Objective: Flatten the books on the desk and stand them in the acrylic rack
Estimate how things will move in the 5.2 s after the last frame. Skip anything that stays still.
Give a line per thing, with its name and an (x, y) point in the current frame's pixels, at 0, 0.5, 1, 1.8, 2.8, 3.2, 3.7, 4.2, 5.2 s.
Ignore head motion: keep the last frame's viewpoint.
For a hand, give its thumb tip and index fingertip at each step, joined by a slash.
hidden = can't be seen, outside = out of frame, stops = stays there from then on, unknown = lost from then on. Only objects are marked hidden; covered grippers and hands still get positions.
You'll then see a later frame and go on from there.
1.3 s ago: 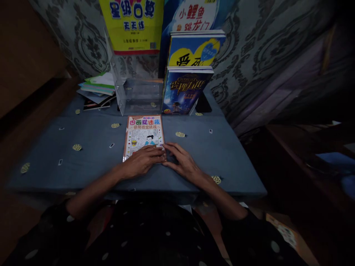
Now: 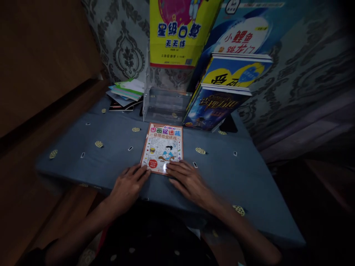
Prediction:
left hand: (138, 180)/(150, 171) (137, 181)/(151, 171) (136, 180)/(152, 171) (152, 150)/(155, 143) (163, 135)/(164, 130) (166, 137)/(168, 131) (173, 140)/(176, 133) (177, 140)/(180, 133) (180, 141)/(185, 135)
right hand: (170, 180)/(162, 171) (147, 158)/(141, 150) (154, 137)/(151, 128) (176, 141)/(174, 133) (176, 144)/(177, 133) (176, 144)/(177, 133) (176, 143)/(177, 133) (177, 143)/(178, 133) (181, 156)/(179, 144)

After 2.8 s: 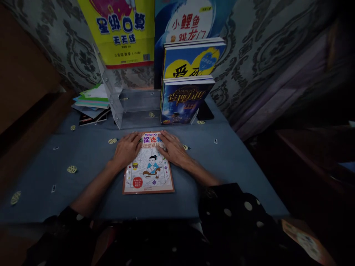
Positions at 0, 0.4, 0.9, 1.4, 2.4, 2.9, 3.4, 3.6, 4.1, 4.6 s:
left hand: (141, 142)/(142, 135) (145, 143)/(146, 135) (153, 143)/(155, 135) (156, 143)/(159, 135) (159, 143)/(164, 135) (160, 143)/(164, 134) (161, 138)/(166, 131) (161, 136)/(165, 129) (160, 136)/(165, 129) (163, 140)/(167, 133)
right hand: (157, 147)/(156, 135) (157, 147)/(156, 135) (157, 147)/(156, 135) (157, 146)/(157, 134) (163, 159)/(160, 147) (164, 198)/(161, 165) (168, 183)/(162, 165) (168, 179)/(162, 163) stops

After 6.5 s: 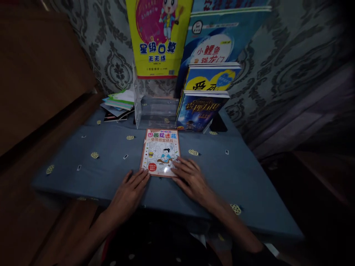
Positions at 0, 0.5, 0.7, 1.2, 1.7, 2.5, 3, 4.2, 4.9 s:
left hand: (140, 187)/(151, 175) (139, 186)/(152, 174) (140, 185)/(152, 175) (146, 192)/(153, 185) (152, 148)/(153, 141) (151, 143)/(153, 138) (150, 144)/(153, 138) (148, 143)/(151, 138) (147, 143)/(151, 137)
right hand: (172, 177)/(166, 170) (147, 153)/(142, 146) (154, 143)/(151, 134) (160, 149)/(157, 140) (159, 152)/(157, 142) (169, 144)/(171, 136) (176, 144)/(171, 137) (173, 146)/(168, 141) (173, 146)/(168, 142)

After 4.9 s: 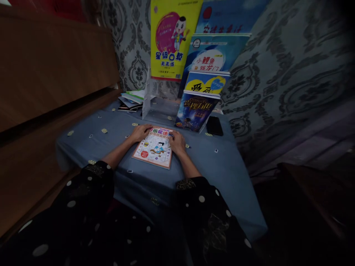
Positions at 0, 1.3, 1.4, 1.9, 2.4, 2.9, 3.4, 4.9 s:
left hand: (149, 130)/(153, 127) (151, 132)/(157, 127) (152, 132)/(157, 128) (153, 131)/(158, 127) (154, 131)/(158, 127) (158, 134)/(162, 127) (164, 134)/(163, 129) (169, 136)/(177, 132)
right hand: (171, 137)/(168, 133) (171, 136)/(169, 133) (172, 137)/(170, 133) (172, 138)/(169, 134) (171, 138)/(169, 133) (171, 139)/(170, 134) (165, 144)/(167, 135) (168, 142)/(168, 136)

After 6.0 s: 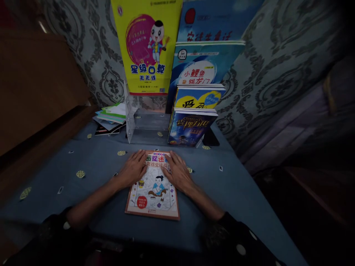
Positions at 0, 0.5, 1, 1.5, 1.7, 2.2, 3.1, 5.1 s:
orange-bordered picture puzzle book: (154, 183) (154, 183) (154, 183) (154, 183) (154, 183) (154, 183) (154, 183) (152, 169)
left hand: (146, 165)/(148, 156) (148, 165)/(150, 155) (150, 168)/(152, 157) (166, 226)/(180, 210) (166, 222)/(179, 215) (165, 221)/(176, 221) (147, 175)/(151, 164) (143, 132)/(149, 141)
right hand: (163, 166)/(164, 155) (164, 168)/(166, 155) (165, 168)/(166, 157) (168, 166)/(165, 156) (168, 172)/(165, 161) (178, 208)/(169, 189) (160, 208)/(157, 181) (167, 145)/(154, 151)

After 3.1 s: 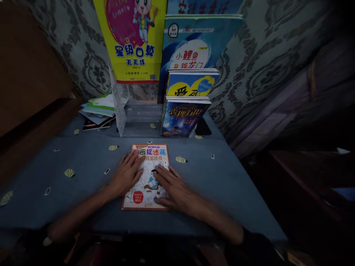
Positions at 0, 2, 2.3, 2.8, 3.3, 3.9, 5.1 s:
orange-bordered picture puzzle book: (148, 175) (144, 163) (143, 151) (147, 131) (145, 180) stops
left hand: (141, 169)/(144, 157) (132, 124)/(140, 133) (133, 127)/(137, 124) (127, 122)/(133, 121) (123, 195)/(142, 191) (129, 163)/(132, 151) (161, 157)/(169, 151)
right hand: (155, 200)/(151, 173) (159, 137)/(147, 143) (166, 130)/(158, 133) (167, 126)/(160, 122) (167, 188)/(157, 183) (159, 171)/(158, 159) (161, 174)/(156, 161)

